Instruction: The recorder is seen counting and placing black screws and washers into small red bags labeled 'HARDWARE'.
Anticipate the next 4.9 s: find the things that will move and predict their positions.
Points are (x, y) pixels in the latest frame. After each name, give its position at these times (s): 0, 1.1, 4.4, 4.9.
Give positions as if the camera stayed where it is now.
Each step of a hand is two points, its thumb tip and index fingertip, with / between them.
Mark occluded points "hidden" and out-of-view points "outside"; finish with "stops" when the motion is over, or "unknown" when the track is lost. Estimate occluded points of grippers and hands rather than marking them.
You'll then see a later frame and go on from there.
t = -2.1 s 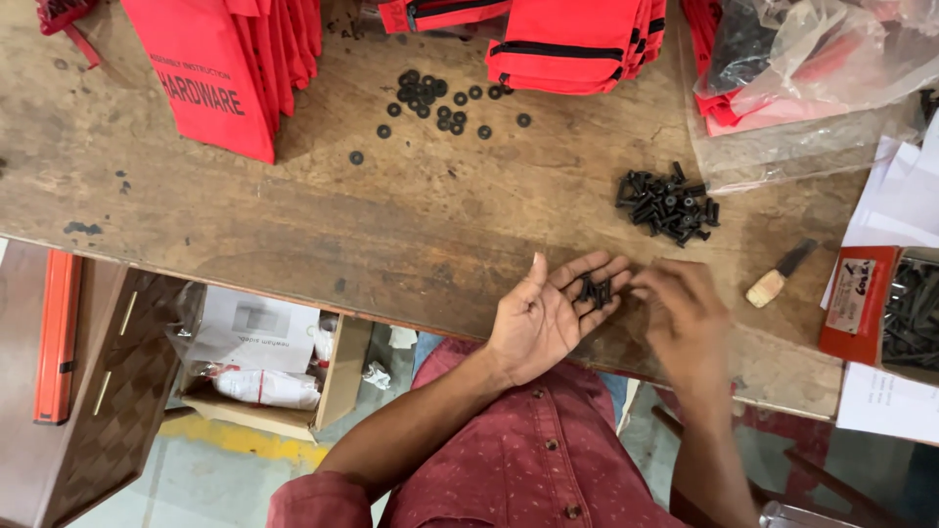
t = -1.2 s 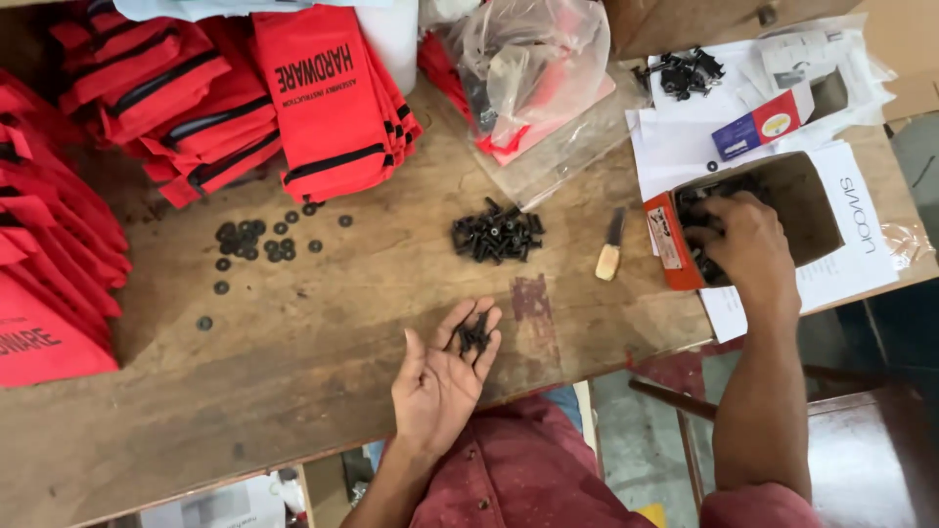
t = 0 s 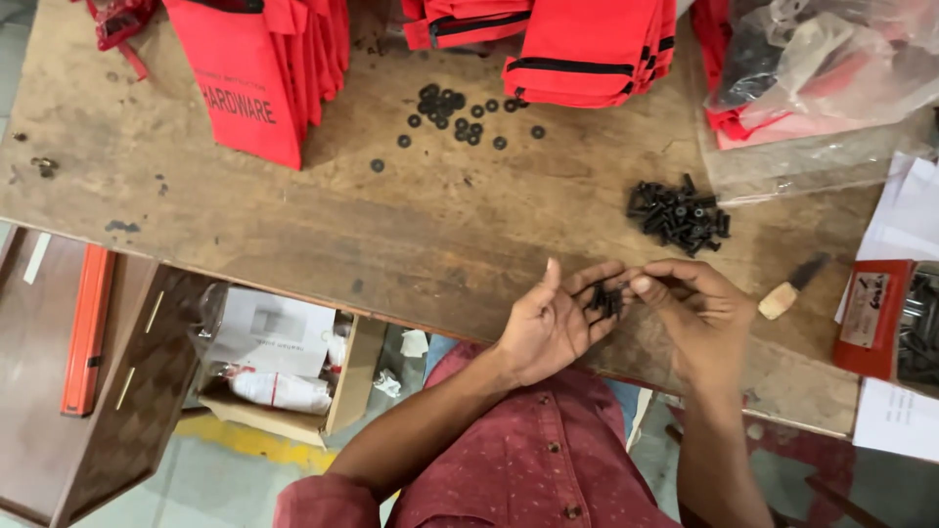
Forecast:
handful of black screws: (606, 301) (550, 326) hidden hidden
red HARDWARE zip pouch: (584, 47) (528, 2) (448, 314) (219, 146)
left hand: (547, 259)/(621, 265) (537, 297)/(560, 290) (441, 378)/(419, 339) (206, 165)/(176, 135)
right hand: (644, 284)/(651, 267) (537, 76)/(550, 69) (502, 351)/(488, 329) (507, 275)/(500, 252)

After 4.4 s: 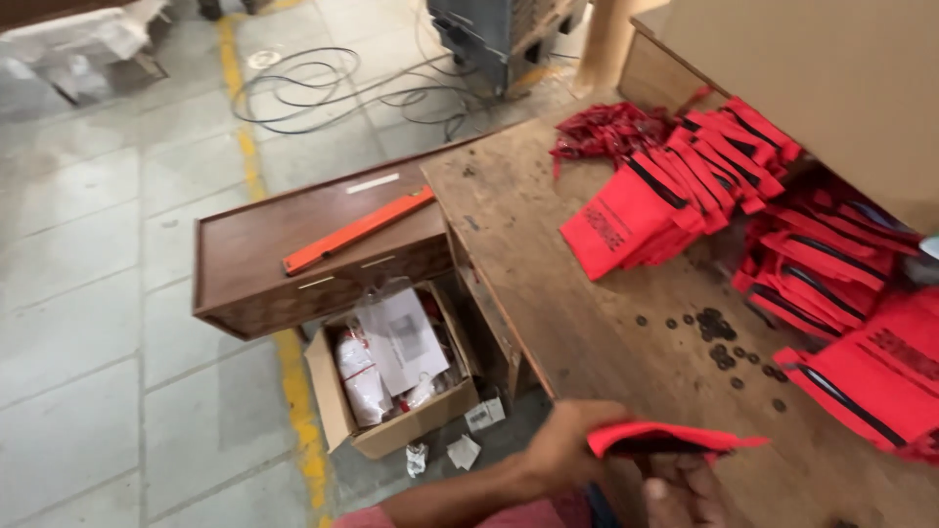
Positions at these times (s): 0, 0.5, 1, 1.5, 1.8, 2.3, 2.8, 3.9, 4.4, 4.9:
red HARDWARE zip pouch: (663, 440) (602, 233) (616, 199) (616, 199) (616, 199) (616, 199) (613, 200) (609, 221) (625, 215) (625, 215)
left hand: (626, 469)/(642, 430) (579, 231)/(583, 209) (602, 277)/(559, 199) (602, 259)/(558, 181) (616, 250)/(584, 187) (620, 258)/(606, 191) (608, 266)/(605, 201) (612, 285)/(601, 230) (671, 318)/(692, 276) outside
right hand: (638, 511)/(645, 484) (668, 472)/(676, 453) (665, 463)/(660, 450) (655, 446)/(656, 437) (676, 443)/(678, 433) (672, 443)/(676, 432) (653, 444)/(649, 431) (669, 474)/(668, 459) (743, 516)/(753, 504) outside

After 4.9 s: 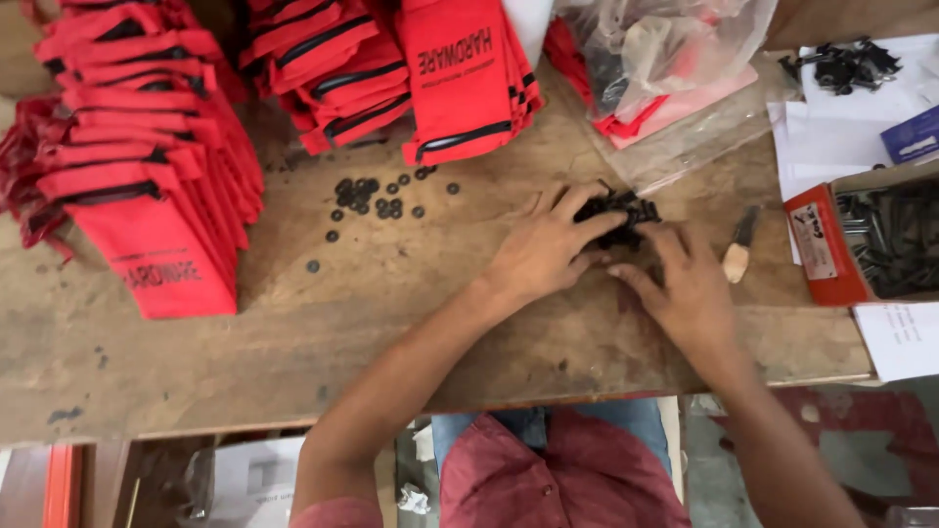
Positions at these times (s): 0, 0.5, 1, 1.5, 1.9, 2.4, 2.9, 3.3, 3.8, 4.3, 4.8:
handful of black screws: hidden hidden hidden (580, 243) (586, 255) (565, 243) (559, 238) (551, 238) (562, 238) (557, 227) (539, 210)
few black screws: hidden hidden hidden (647, 276) (652, 271) (666, 266) (662, 263) (651, 249) (610, 208) hidden hidden
left hand: (596, 259)/(618, 216) (554, 251)/(598, 217) (553, 233)/(583, 196) (575, 272)/(592, 243) (582, 262)/(586, 241) (554, 218)/(576, 227) (558, 220)/(572, 206) (506, 199)/(581, 200) (517, 204)/(586, 207) (506, 195)/(580, 195) (491, 180)/(560, 176)
right hand: (617, 268)/(641, 222) (643, 261)/(652, 236) (630, 257)/(635, 232) (631, 269)/(636, 253) (643, 273)/(645, 255) (658, 273)/(664, 264) (657, 269)/(662, 256) (647, 253)/(653, 238) (604, 231)/(613, 206) (645, 210)/(648, 204) (646, 210)/(649, 208)

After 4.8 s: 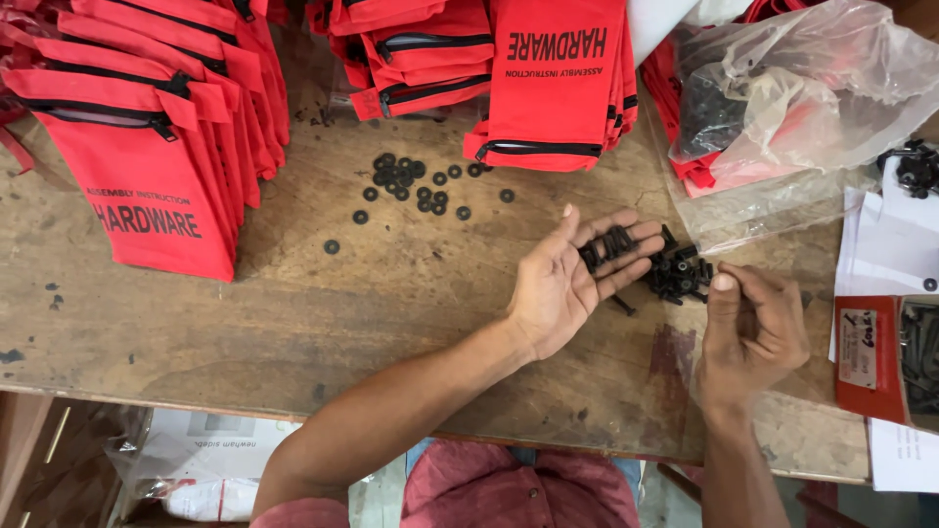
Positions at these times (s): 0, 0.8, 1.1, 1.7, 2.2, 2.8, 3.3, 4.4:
handful of black screws: (606, 246) (607, 243) (609, 243) (601, 235) (623, 246) (651, 276) (610, 303) (441, 461)
red HARDWARE zip pouch: (552, 79) (552, 79) (552, 79) (552, 79) (552, 79) (552, 79) (552, 79) (396, 329)
left hand: (563, 202)/(635, 213) (563, 199)/(633, 210) (561, 198)/(635, 210) (559, 195)/(628, 203) (591, 208)/(645, 214) (618, 227)/(679, 248) (619, 253)/(644, 266) (419, 430)/(456, 415)
right hand: (722, 275)/(723, 273) (712, 277)/(721, 272) (715, 282)/(723, 277) (790, 306)/(802, 293) (924, 330)/(934, 301) (869, 293)/(866, 280) (660, 212)/(658, 184) (407, 359)/(405, 343)

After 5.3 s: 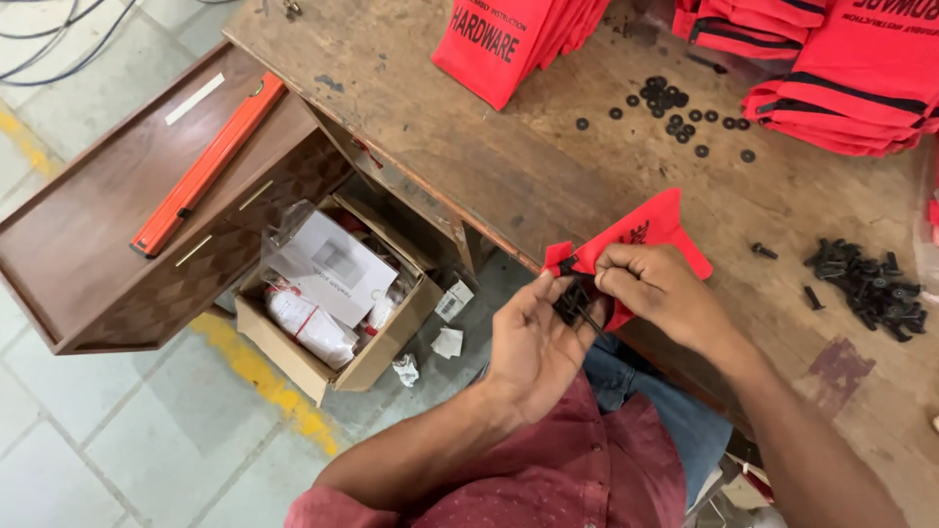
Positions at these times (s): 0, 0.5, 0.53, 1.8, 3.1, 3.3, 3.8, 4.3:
handful of black screws: (575, 301) (593, 289) (595, 289) (650, 296) hidden hidden hidden hidden
red HARDWARE zip pouch: (640, 246) (652, 273) (654, 274) (677, 278) (675, 204) (678, 204) (654, 188) (689, 198)
left hand: (541, 270)/(584, 269) (606, 298)/(614, 285) (610, 299)/(618, 290) (665, 327)/(675, 303) (775, 150)/(773, 234) (777, 156)/(777, 216) (796, 178)/(761, 269) (661, 274)/(629, 143)
right hand: (602, 276)/(608, 289) (632, 281)/(627, 293) (634, 283)/(628, 295) (677, 290)/(668, 302) (731, 230)/(713, 234) (722, 231)/(705, 239) (730, 229)/(690, 240) (760, 208)/(746, 214)

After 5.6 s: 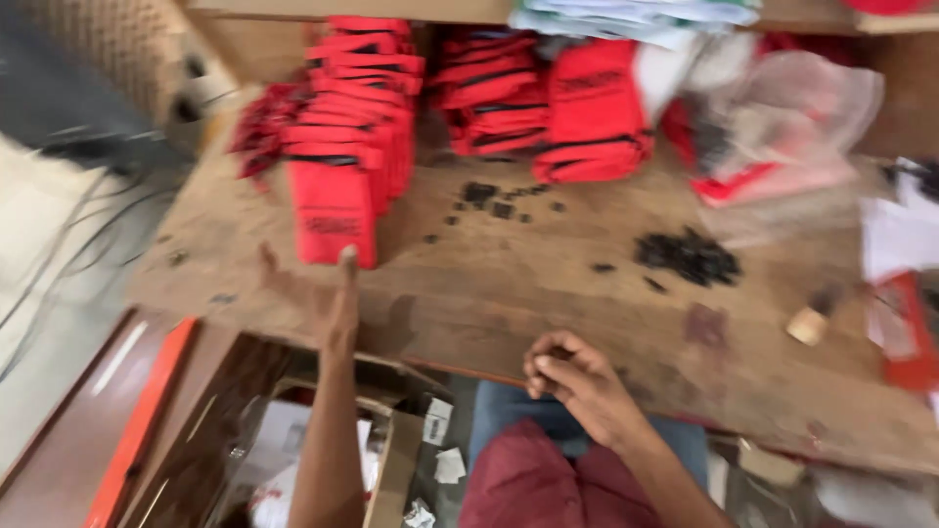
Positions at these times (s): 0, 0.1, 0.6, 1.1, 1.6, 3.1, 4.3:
handful of black screws: hidden hidden hidden (668, 283) (658, 290) (629, 263) (670, 268)
few black screws: hidden hidden hidden (776, 303) (730, 302) (725, 339) (663, 293)
left hand: (354, 253)/(264, 249) (388, 264)/(299, 247) (679, 281)/(709, 251) (650, 296)/(687, 269) (672, 317)/(687, 298) (627, 263)/(641, 253) (609, 258)/(669, 247)
right hand: (545, 360)/(540, 353) (561, 361)/(554, 354) (766, 301)/(781, 267) (775, 310)/(784, 297) (724, 315)/(736, 293) (737, 338)/(743, 319) (681, 291)/(685, 281)

